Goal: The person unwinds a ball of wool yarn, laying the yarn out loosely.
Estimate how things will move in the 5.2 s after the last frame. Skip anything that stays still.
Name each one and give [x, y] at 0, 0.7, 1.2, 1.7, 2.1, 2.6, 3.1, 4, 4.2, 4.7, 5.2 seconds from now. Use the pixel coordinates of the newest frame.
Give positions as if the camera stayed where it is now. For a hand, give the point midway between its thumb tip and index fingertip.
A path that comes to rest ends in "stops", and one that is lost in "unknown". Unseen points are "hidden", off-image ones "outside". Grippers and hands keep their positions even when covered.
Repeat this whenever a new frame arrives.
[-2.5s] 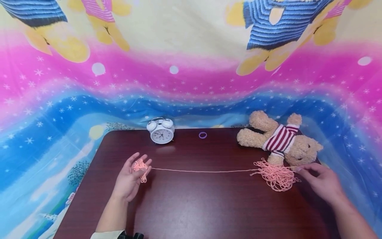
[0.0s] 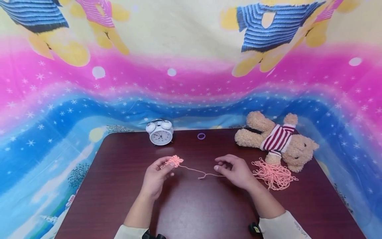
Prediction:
pink wool yarn: [174, 161] [188, 163] [185, 163] [177, 164] [170, 164] [162, 165] [151, 163] [136, 163] [131, 164] [121, 164] [120, 164]
left hand: [170, 161] [184, 163] [182, 163] [174, 164] [166, 164] [158, 165] [145, 163] [132, 160] [127, 159] [117, 161] [117, 161]
right hand: [212, 164] [192, 169] [199, 168] [211, 167] [221, 165] [237, 163] [252, 163] [289, 165] [296, 165] [304, 168] [294, 168]

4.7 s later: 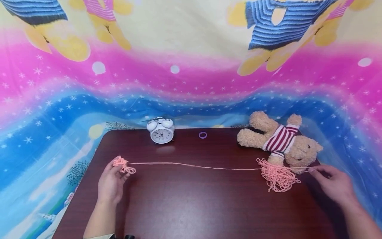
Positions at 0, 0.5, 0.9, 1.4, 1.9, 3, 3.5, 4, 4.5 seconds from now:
pink wool yarn: [121, 163] [120, 163] [123, 162] [133, 161] [148, 160] [187, 166] [193, 168] [190, 166] [186, 166]
left hand: [117, 160] [116, 160] [120, 159] [131, 157] [146, 157] [186, 164] [191, 167] [189, 166] [184, 168]
right hand: [307, 170] [297, 170] [292, 168] [279, 161] [256, 157] [206, 168] [197, 171] [203, 169] [216, 164]

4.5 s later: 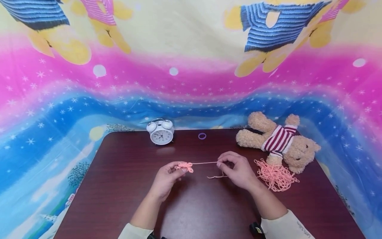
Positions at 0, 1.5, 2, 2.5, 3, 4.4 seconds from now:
pink wool yarn: [186, 166] [157, 160] [148, 160] [140, 161] [122, 161] [120, 159]
left hand: [183, 168] [154, 160] [145, 159] [136, 161] [118, 160] [116, 158]
right hand: [215, 164] [260, 166] [281, 165] [297, 166] [309, 169] [292, 170]

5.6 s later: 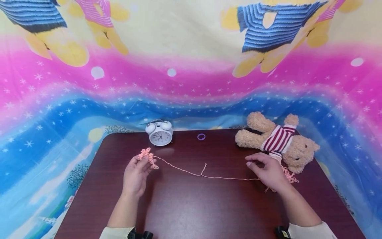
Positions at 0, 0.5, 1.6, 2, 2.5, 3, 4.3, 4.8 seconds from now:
pink wool yarn: [147, 157] [160, 155] [189, 163] [187, 163] [180, 163] [173, 164] [154, 168] [145, 168]
left hand: [145, 155] [158, 154] [187, 160] [185, 161] [179, 161] [171, 162] [150, 164] [140, 164]
right hand: [244, 160] [222, 163] [192, 169] [195, 169] [208, 167] [221, 164] [266, 162] [284, 162]

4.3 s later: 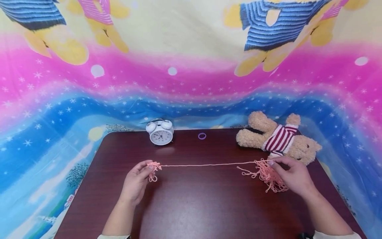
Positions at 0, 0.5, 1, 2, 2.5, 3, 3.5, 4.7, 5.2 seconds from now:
pink wool yarn: [154, 167] [145, 167] [132, 170] [121, 169] [126, 168] [130, 168] [138, 167] [158, 162] [175, 163]
left hand: [150, 164] [141, 164] [127, 165] [114, 163] [119, 163] [124, 161] [134, 160] [155, 159] [170, 160]
right hand: [267, 162] [286, 162] [300, 164] [307, 169] [293, 172] [294, 172] [275, 167] [232, 163] [210, 168]

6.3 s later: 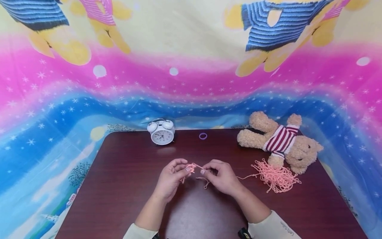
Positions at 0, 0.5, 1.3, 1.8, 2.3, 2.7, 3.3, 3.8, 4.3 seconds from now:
pink wool yarn: [190, 169] [180, 167] [170, 167] [164, 171] [154, 170] [139, 171] [134, 170] [145, 168] [167, 162]
left hand: [186, 166] [176, 165] [161, 165] [150, 164] [139, 163] [130, 163] [121, 164] [136, 162] [159, 155]
right hand: [198, 171] [210, 168] [232, 163] [249, 162] [268, 162] [280, 162] [296, 165] [309, 172] [326, 175]

